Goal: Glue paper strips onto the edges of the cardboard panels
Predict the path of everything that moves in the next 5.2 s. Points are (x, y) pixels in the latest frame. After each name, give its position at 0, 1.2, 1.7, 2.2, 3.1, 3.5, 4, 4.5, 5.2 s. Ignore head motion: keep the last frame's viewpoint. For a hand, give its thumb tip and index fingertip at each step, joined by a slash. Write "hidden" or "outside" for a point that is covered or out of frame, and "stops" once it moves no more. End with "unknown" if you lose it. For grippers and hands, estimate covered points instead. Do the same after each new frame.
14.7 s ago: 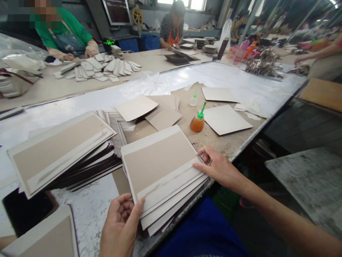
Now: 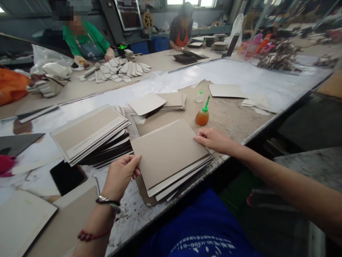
brown cardboard sheet: (169, 153) (170, 158) (168, 159) (170, 159) (172, 156) (168, 160) (168, 159) (169, 157) (170, 156)
left hand: (143, 156)/(141, 163) (146, 158)/(140, 170) stops

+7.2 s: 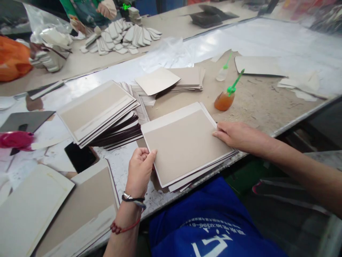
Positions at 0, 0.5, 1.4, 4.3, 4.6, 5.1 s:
left hand: (157, 149)/(151, 153) (159, 149)/(151, 154) (157, 148)/(151, 156) (155, 161)/(151, 154) (159, 163)/(150, 151) (156, 158)/(153, 147)
right hand: (214, 133)/(220, 136) (214, 133)/(217, 134) (215, 132)/(219, 136) (224, 133)/(215, 131) (228, 131)/(216, 124) (243, 129)/(227, 117)

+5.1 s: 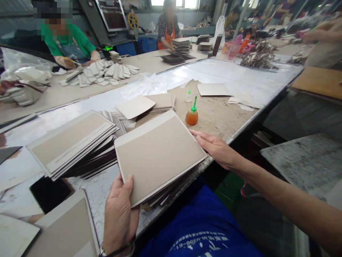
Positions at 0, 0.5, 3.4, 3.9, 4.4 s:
brown cardboard sheet: (159, 157) (154, 156) hidden (140, 158) (149, 157)
white backing panel with dark edges: (158, 154) (152, 153) hidden (136, 158) (145, 157)
amber glue bottle with green nozzle: (192, 117) (192, 117) (199, 118) (208, 131) (194, 180)
left hand: (132, 173)/(131, 164) (127, 178)/(128, 169) unknown
right hand: (196, 137)/(188, 130) (186, 153)/(180, 144) (195, 120)/(199, 114) (209, 124)/(199, 122) (198, 165)/(180, 153)

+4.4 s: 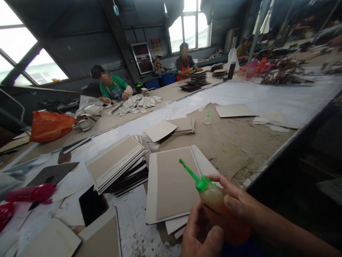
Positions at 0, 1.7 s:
amber glue bottle with green nozzle: (222, 213) (214, 146)
right hand: (226, 196)/(204, 180) (211, 152)/(213, 140)

